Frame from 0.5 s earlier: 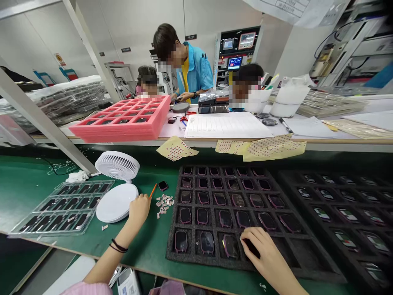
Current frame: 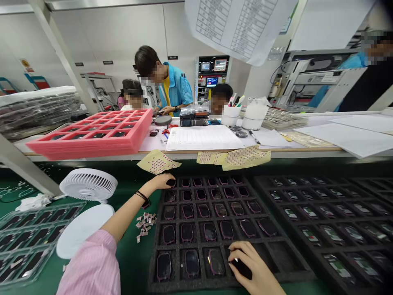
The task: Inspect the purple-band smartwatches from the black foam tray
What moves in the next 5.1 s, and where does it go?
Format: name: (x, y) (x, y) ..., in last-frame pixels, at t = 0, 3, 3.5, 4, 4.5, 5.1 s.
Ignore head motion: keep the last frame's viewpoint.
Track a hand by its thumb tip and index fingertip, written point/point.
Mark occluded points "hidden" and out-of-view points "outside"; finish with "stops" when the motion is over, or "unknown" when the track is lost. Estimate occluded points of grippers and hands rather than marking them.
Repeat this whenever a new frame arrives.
stack of purple smartwatches: (171, 183) (218, 176) (211, 187) (188, 226) (192, 216) (194, 216)
purple smartwatch with black screen: (241, 267) hidden (228, 262) stops
left hand: (170, 186)/(177, 180) (215, 179)/(220, 176) (215, 194)/(217, 175) (189, 232)/(192, 201) (149, 222)/(151, 221) (151, 223)/(147, 223)

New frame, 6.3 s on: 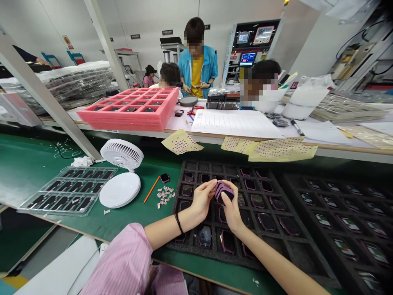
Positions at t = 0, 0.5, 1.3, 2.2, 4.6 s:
stack of purple smartwatches: (223, 193) (226, 191) (220, 194) (219, 194) (211, 198)
left hand: (218, 183)/(217, 181) (219, 184)/(219, 185) (189, 185)/(184, 186) (177, 182)/(179, 182) (173, 191)/(174, 189)
right hand: (223, 193)/(223, 183) (226, 190)/(227, 181) (223, 188)/(218, 177) (223, 185)/(212, 179) (214, 187)/(201, 184)

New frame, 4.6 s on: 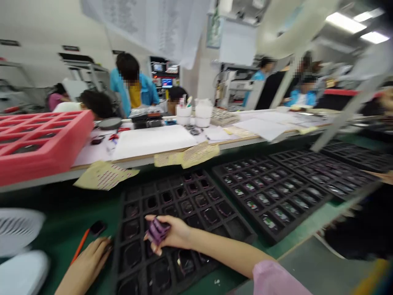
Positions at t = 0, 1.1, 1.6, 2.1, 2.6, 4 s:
stack of purple smartwatches: (158, 231) (159, 237) (161, 236) (160, 249) (155, 257) hidden
left hand: (110, 250)/(113, 244) (103, 248)/(108, 244) (141, 249)/(153, 243) (151, 255)/(156, 255) (149, 261)/(146, 252) (106, 259)/(103, 258)
right hand: (157, 217)/(144, 219) (156, 223)/(144, 225) (157, 223)/(142, 227) (156, 234)/(151, 253) (149, 246)/(140, 257) unknown

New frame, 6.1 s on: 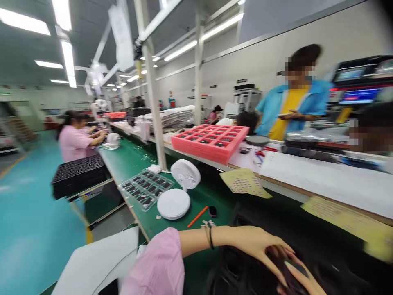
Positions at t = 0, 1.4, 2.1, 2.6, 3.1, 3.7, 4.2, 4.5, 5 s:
stack of purple smartwatches: (284, 266) (313, 263) (333, 264) (333, 263) (336, 264) (338, 263) (342, 265) (338, 264) (289, 222)
left hand: (288, 286)/(295, 263) (325, 288)/(334, 265) (309, 242)/(307, 238) (295, 236)/(300, 229) (293, 232)/(298, 225) (295, 231)/(298, 224) (295, 230)/(298, 223) (296, 233)/(299, 226) (258, 210)/(267, 203)
right hand: (284, 257)/(282, 237) (313, 265)/(308, 257) (326, 255)/(326, 250) (325, 257)/(325, 250) (332, 259)/(329, 251) (336, 260)/(332, 252) (335, 260)/(332, 251) (331, 260)/(328, 249) (281, 218)/(282, 213)

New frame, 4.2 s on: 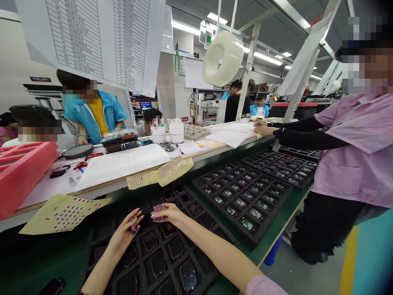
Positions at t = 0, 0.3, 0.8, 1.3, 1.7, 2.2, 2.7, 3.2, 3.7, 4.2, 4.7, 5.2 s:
stack of purple smartwatches: (159, 213) (158, 215) (131, 217) (138, 212) hidden hidden hidden hidden hidden hidden hidden hidden
stack of purple smartwatches: hidden hidden hidden hidden hidden hidden (169, 195) (181, 186) (182, 187) (187, 196) (175, 200) (179, 203)
left hand: (136, 218)/(137, 210) (137, 220)/(138, 212) (111, 230)/(116, 216) (142, 219)/(141, 203) (131, 226)/(132, 212) (135, 210)/(140, 205) (169, 200)/(171, 193) (184, 189)/(183, 184) (186, 193)/(185, 186) (185, 201)/(190, 195) (173, 203)/(177, 201) (174, 210)/(178, 204)
right hand: (152, 217)/(154, 210) (152, 218)/(153, 211) (123, 220)/(126, 214) (140, 200)/(138, 208) (146, 203)/(144, 200) (139, 219)/(134, 214) (156, 237)/(150, 225) (157, 237)/(151, 226) (158, 236)/(152, 230) (159, 234)/(153, 231) (171, 209)/(166, 214) (185, 188)/(179, 191)

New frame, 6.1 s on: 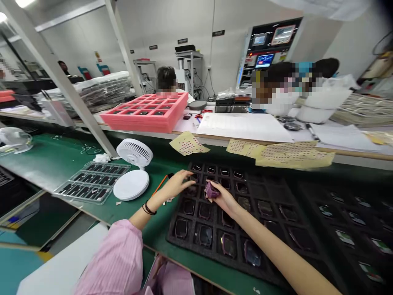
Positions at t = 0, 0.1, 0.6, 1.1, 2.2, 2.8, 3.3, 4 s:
small metal insert: hidden hidden (173, 186) (208, 189) hidden hidden hidden hidden
small metal insert: hidden hidden hidden hidden hidden (172, 193) (212, 187) (214, 185)
left hand: (193, 185)/(194, 177) (179, 184)/(180, 183) (177, 185)/(175, 185) (209, 188)/(205, 188) (198, 190)/(195, 191) (177, 191)/(174, 192) (214, 186)/(210, 186) (214, 185)/(215, 184)
right hand: (211, 182)/(206, 181) (213, 183)/(207, 183) (216, 184)/(209, 181) (218, 184)/(213, 178) (217, 187)/(212, 176) (220, 185)/(214, 175) (222, 184)/(218, 173) unknown

